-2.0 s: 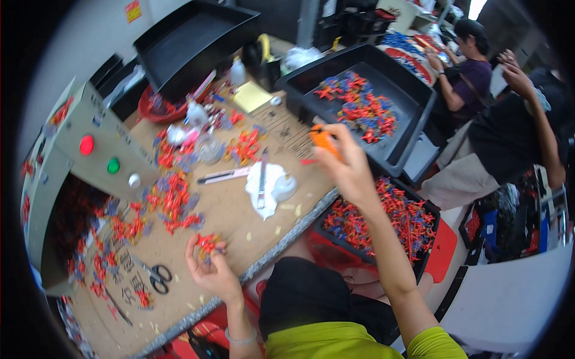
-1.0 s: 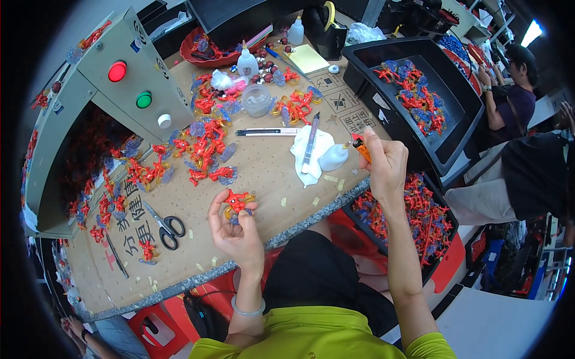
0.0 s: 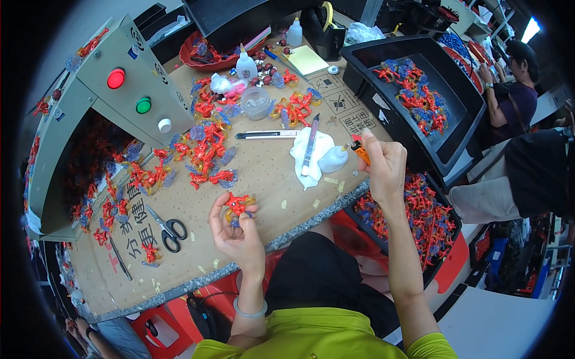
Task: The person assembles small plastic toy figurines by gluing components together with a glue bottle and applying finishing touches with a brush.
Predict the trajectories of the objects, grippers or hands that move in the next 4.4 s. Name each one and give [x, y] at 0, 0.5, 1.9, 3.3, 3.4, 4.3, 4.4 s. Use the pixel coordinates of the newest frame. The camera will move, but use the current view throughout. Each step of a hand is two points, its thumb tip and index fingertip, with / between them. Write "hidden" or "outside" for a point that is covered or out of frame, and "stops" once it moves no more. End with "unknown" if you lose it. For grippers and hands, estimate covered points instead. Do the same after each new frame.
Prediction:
red, yellow and blue toy figurine: [239, 207] [240, 206] [413, 254] [408, 256] stops
orange lighter: [361, 152] [358, 111] stops
white glue bottle with yellow nozzle: [334, 159] [334, 159] [440, 284] stops
right hand: [367, 133]/[365, 166] [374, 126]/[373, 117] [440, 289]/[430, 279] [421, 287]/[432, 277] [421, 288]/[433, 278] [423, 288]/[437, 280] [424, 288]/[438, 280]

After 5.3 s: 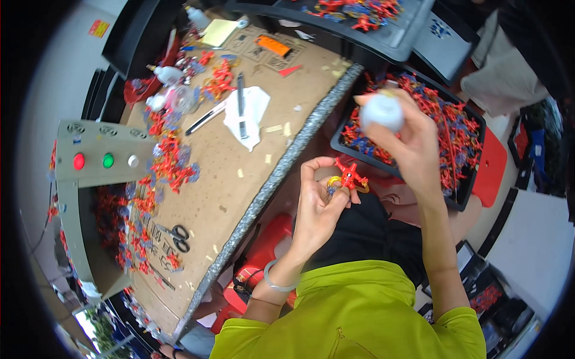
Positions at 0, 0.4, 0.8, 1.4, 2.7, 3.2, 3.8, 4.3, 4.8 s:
red, yellow and blue toy figurine: [347, 179] [315, 185] [370, 188] [425, 190] [369, 168] [248, 201] [286, 187] [324, 173] [306, 195]
white glue bottle with yellow nozzle: [382, 114] [272, 89] stops
white tissue: [246, 115] [246, 115] [246, 115] [246, 115] [246, 115] [239, 111] [303, 190] [342, 181] [206, 164]
left hand: [345, 190]/[333, 164] [315, 193]/[301, 176] [367, 195]/[357, 174] [424, 196]/[420, 173] [367, 178]/[370, 153] [250, 207]/[237, 188] [292, 195]/[284, 171] [333, 186]/[328, 160] [305, 200]/[303, 176]
right hand: [366, 129]/[368, 102] [289, 96]/[290, 74] [383, 181]/[379, 180] [434, 182]/[439, 188] [385, 150]/[377, 153] [247, 122]/[252, 116] [301, 188]/[284, 178] [342, 181]/[334, 169] [222, 135]/[197, 125]

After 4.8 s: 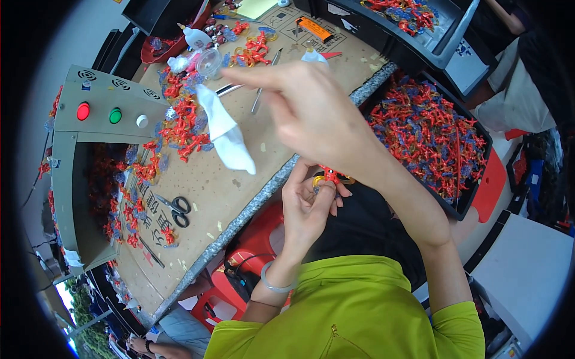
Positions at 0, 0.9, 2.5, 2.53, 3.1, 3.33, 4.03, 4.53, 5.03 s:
red, yellow and blue toy figurine: [330, 178] [313, 162] [397, 170] [397, 170] [395, 171] [396, 172] [386, 168] [331, 177] [385, 180]
white glue bottle with yellow nozzle: [314, 58] [314, 58] [448, 200] [448, 199] [448, 201] [449, 206] [464, 174] [305, 78] [315, 80]
left hand: [328, 183]/[329, 158] [314, 170]/[309, 141] [395, 177]/[404, 155] [395, 177]/[404, 155] [395, 181]/[402, 157] [393, 179]/[404, 158] [382, 175]/[393, 153] [327, 188]/[310, 150] [384, 188]/[376, 153]
right hand: [265, 96]/[238, 81] [308, 85]/[320, 53] [433, 206]/[439, 189] [433, 206]/[439, 189] [431, 207]/[440, 190] [430, 211]/[442, 193] [459, 191]/[457, 160] [299, 92]/[302, 69] [397, 177]/[392, 169]

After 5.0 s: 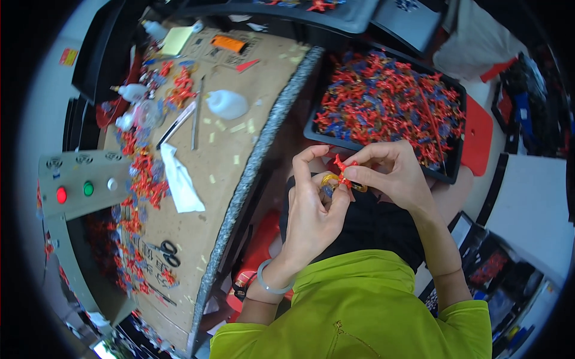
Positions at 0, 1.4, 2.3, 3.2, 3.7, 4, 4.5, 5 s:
red, yellow and blue toy figurine: [340, 178] [449, 193] [463, 226] [464, 228] [465, 227] [465, 227] [464, 226] [468, 222]
left hand: [342, 185]/[323, 151] [445, 216]/[440, 142] [450, 233]/[453, 162] [459, 249]/[467, 171] [460, 249]/[471, 169] [460, 248]/[467, 170] [460, 249]/[470, 169] [462, 247]/[470, 166]
right hand: [351, 171]/[345, 163] [461, 198]/[463, 187] [478, 237]/[488, 227] [474, 235]/[485, 225] [474, 234]/[483, 224] [473, 234]/[483, 224] [473, 232]/[484, 222] [477, 231]/[484, 220]

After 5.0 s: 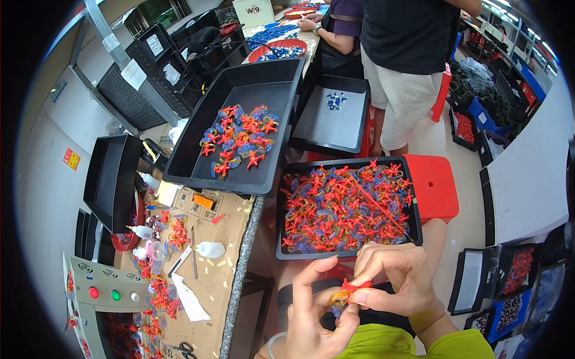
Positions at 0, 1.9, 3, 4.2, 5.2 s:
left hand: [358, 308]/[330, 260] [352, 305]/[328, 259] [352, 304]/[328, 258] [353, 303]/[330, 256] [348, 299]/[317, 256]

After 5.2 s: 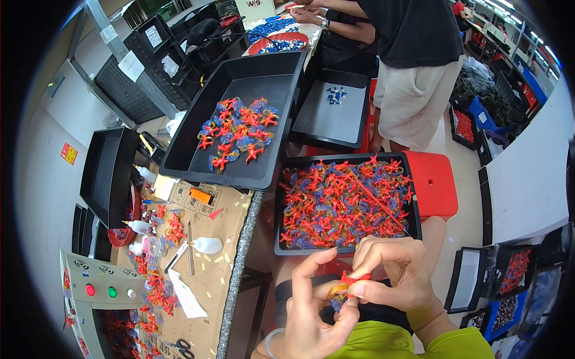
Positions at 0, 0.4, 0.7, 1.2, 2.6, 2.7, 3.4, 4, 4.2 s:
red, yellow and blue toy figurine: [344, 286] [342, 283] [342, 280] [341, 268] [340, 261] [339, 262] [342, 262] [339, 268] [337, 271]
left hand: [348, 299]/[317, 255] [348, 297]/[318, 251] [348, 296]/[320, 248] [352, 275]/[329, 235] [342, 268]/[325, 241] [341, 268]/[323, 241] [340, 268]/[316, 244] [339, 283]/[333, 257] [340, 287]/[333, 256]
right hand: [353, 289]/[358, 282] [352, 286]/[357, 279] [352, 283]/[357, 276] [352, 263]/[355, 262] [346, 260]/[343, 256] [345, 262]/[342, 256] [346, 258]/[343, 252] [342, 265]/[337, 260] [340, 265]/[335, 263]

